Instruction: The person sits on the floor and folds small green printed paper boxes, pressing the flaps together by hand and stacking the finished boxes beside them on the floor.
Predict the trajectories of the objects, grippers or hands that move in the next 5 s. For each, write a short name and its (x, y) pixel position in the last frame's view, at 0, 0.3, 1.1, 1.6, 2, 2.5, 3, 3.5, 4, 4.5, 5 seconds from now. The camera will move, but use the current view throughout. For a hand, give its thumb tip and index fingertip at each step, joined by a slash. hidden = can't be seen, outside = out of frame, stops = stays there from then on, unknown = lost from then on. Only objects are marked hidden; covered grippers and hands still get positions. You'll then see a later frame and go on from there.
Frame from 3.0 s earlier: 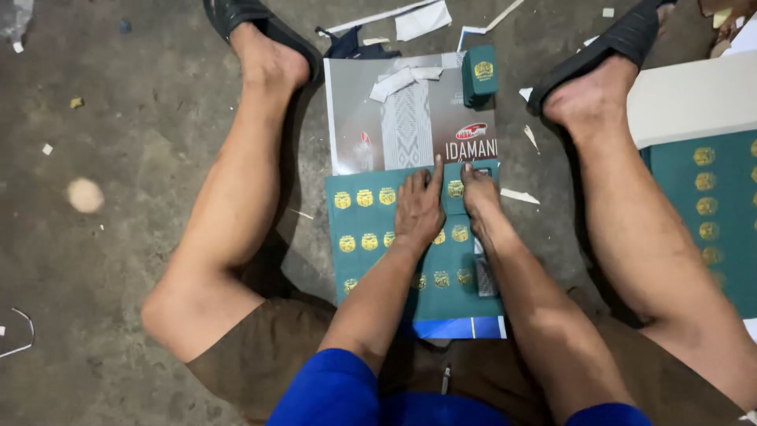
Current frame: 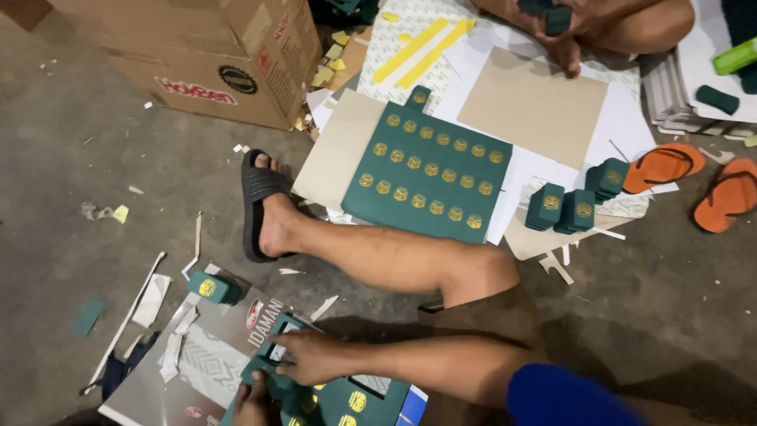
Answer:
stack of green cards with gold emblem: (279, 385) (302, 395) (310, 400) (308, 404) (311, 403) (317, 401) (315, 401) (323, 388) (329, 393) stops
left hand: (276, 400)/(273, 390) (315, 403)/(297, 379) (280, 386)/(285, 377) (280, 384)/(300, 384) (287, 389)/(321, 392) (292, 389)/(323, 392) (291, 388)/(318, 392) (296, 377)/(329, 385) (306, 367)/(334, 376) (311, 366)/(335, 370) (312, 364)/(337, 364)
right hand: (279, 371)/(274, 347) (322, 403)/(321, 385) (319, 416)/(312, 387) (322, 413)/(309, 394) (324, 408)/(316, 389) (328, 409)/(317, 387) (327, 404)/(317, 384) (339, 375)/(332, 366) (352, 356)/(346, 360) (358, 354)/(348, 359) (365, 348)/(349, 350)

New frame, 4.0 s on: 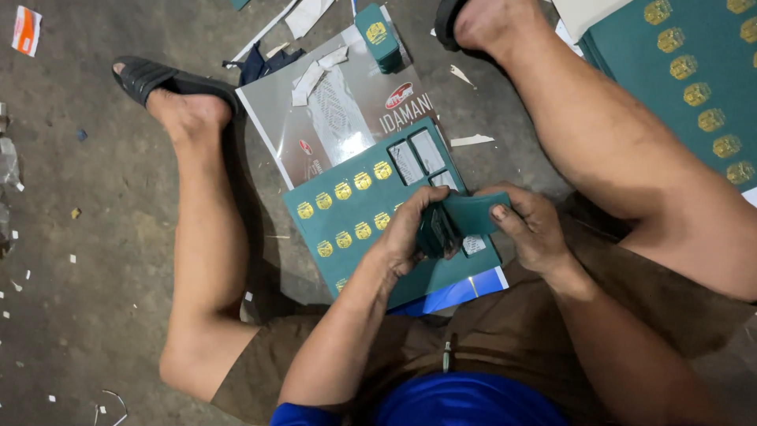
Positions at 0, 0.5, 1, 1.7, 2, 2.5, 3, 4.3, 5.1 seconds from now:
stack of green cards with gold emblem: (447, 224) (445, 224) (446, 223) (445, 224) (443, 226) (432, 221) (443, 219) (446, 212) (467, 221)
left hand: (441, 186)/(462, 213) (443, 187)/(462, 206) (445, 186)/(467, 202) (444, 188)/(466, 202) (443, 188)/(464, 206) (428, 183)/(448, 202) (431, 183)/(457, 204) (432, 194)/(437, 184) (491, 237)/(495, 201)
right hand: (494, 208)/(479, 205) (502, 210)/(483, 206) (508, 208)/(488, 197) (513, 204)/(487, 194) (514, 203)/(484, 193) (485, 210)/(464, 209) (477, 229)/(464, 216) (466, 215)/(452, 220) (483, 206)/(470, 217)

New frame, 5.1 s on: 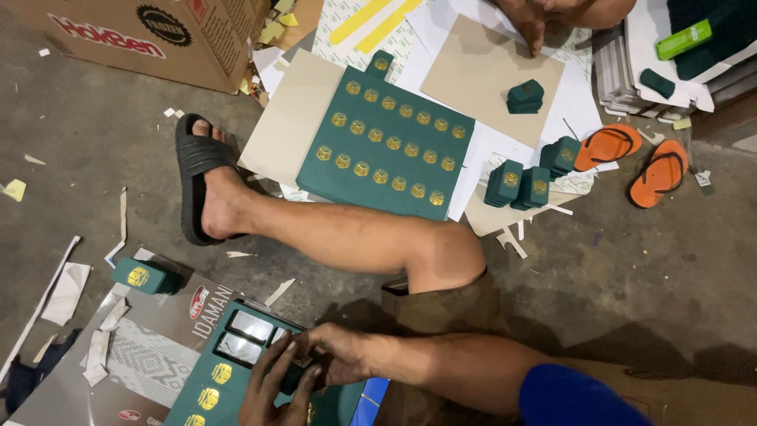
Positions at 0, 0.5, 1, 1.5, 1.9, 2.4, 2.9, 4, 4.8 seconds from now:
stack of green cards with gold emblem: (292, 372) (296, 367) (294, 367) (297, 372) (300, 375) (276, 404) (277, 362) (290, 382) (287, 383)
left hand: (317, 369)/(295, 342) (318, 360)/(298, 337) (315, 361)/(293, 332) (310, 371)/(285, 343) (269, 403)/(249, 389) (254, 401)/(274, 390) (238, 369)/(260, 370) (261, 371)/(276, 374) (255, 373)/(268, 373)
right hand: (301, 348)/(298, 364) (302, 345)/(295, 355) (302, 345)/(295, 353) (309, 369)/(297, 363) (306, 367)/(290, 344) (275, 400)/(247, 372) (300, 341)/(290, 338) (310, 338)/(301, 349) (296, 360)/(287, 365)

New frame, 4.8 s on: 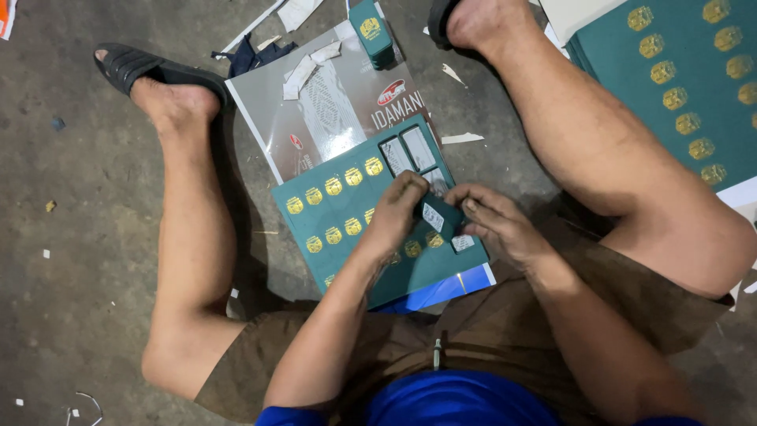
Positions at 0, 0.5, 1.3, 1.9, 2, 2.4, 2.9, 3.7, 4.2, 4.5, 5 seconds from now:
stack of green cards with gold emblem: (439, 217) (407, 239) (313, 246) (300, 245) (300, 246) (301, 248) (306, 247) (324, 214) (373, 77) (373, 83) (376, 85)
left hand: (420, 186)/(427, 195) (395, 227)/(390, 218) (312, 233)/(305, 228) (296, 232)/(297, 230) (296, 234)/(297, 231) (297, 235)/(298, 233) (302, 235)/(301, 231) (303, 222)/(290, 202) (316, 212)/(305, 195) (323, 213)/(313, 197) (321, 216)/(312, 202)
right hand: (465, 206)/(449, 203) (430, 251)/(419, 229) (328, 188)/(329, 188) (351, 103)/(345, 64) (349, 104)/(344, 60) (350, 108)/(344, 60) (346, 116)/(343, 83) (349, 224)/(353, 211) (369, 92)/(382, 74) (366, 99)/(383, 70) (374, 102)/(379, 83)

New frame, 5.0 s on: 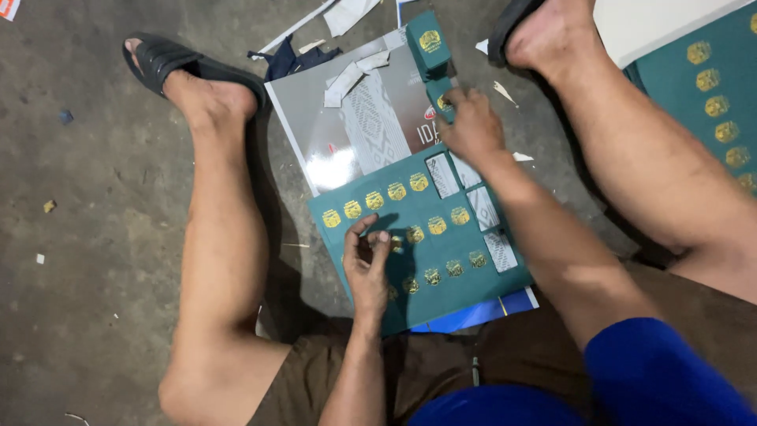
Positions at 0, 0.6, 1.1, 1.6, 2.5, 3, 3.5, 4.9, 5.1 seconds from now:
stack of green cards with gold emblem: (460, 217) (460, 217) (460, 217) (465, 205) (453, 214) (457, 221) (457, 224) (447, 226) (440, 220)
left hand: (386, 236)/(375, 219) (387, 239)/(379, 226) (429, 223)/(426, 213) (453, 208)/(451, 198) (434, 212)/(430, 187) (433, 223)/(426, 186) (439, 212)/(431, 205) (450, 221)/(445, 216) (450, 221)/(444, 215)
right hand: (439, 117)/(447, 98) (483, 126)/(477, 104) (465, 226)/(465, 202) (448, 210)/(479, 195) (454, 185)/(452, 184) (460, 191)/(452, 201) (457, 191)/(446, 201) (446, 189)/(436, 200) (442, 190)/(436, 200)

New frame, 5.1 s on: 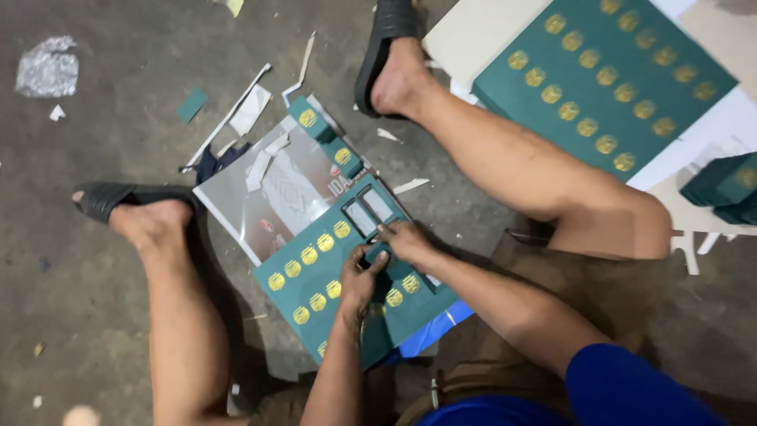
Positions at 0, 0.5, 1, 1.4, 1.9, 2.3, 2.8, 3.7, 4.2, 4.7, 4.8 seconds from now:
stack of green cards with gold emblem: (383, 256) (382, 250) (380, 252) (375, 253) (377, 264) (379, 264) (383, 237) (391, 261) (409, 234) (389, 247) (390, 238)
left hand: (387, 254)/(382, 251) (386, 248)/(378, 243) (384, 249)/(375, 236) (390, 260)/(366, 230) (402, 275)/(368, 238) (405, 278)/(369, 241) (397, 269)/(361, 242) (373, 244)/(389, 240) (354, 231)/(394, 228) (374, 226)/(386, 231) (373, 222)/(385, 228)
right hand: (378, 228)/(379, 238) (390, 255)/(392, 228) (397, 251)/(385, 233) (389, 260)/(376, 250) (394, 274)/(388, 259) (399, 276)/(394, 262) (384, 250)/(382, 229) (395, 276)/(394, 247) (415, 237)/(415, 213) (397, 255)/(395, 222) (403, 255)/(395, 221)

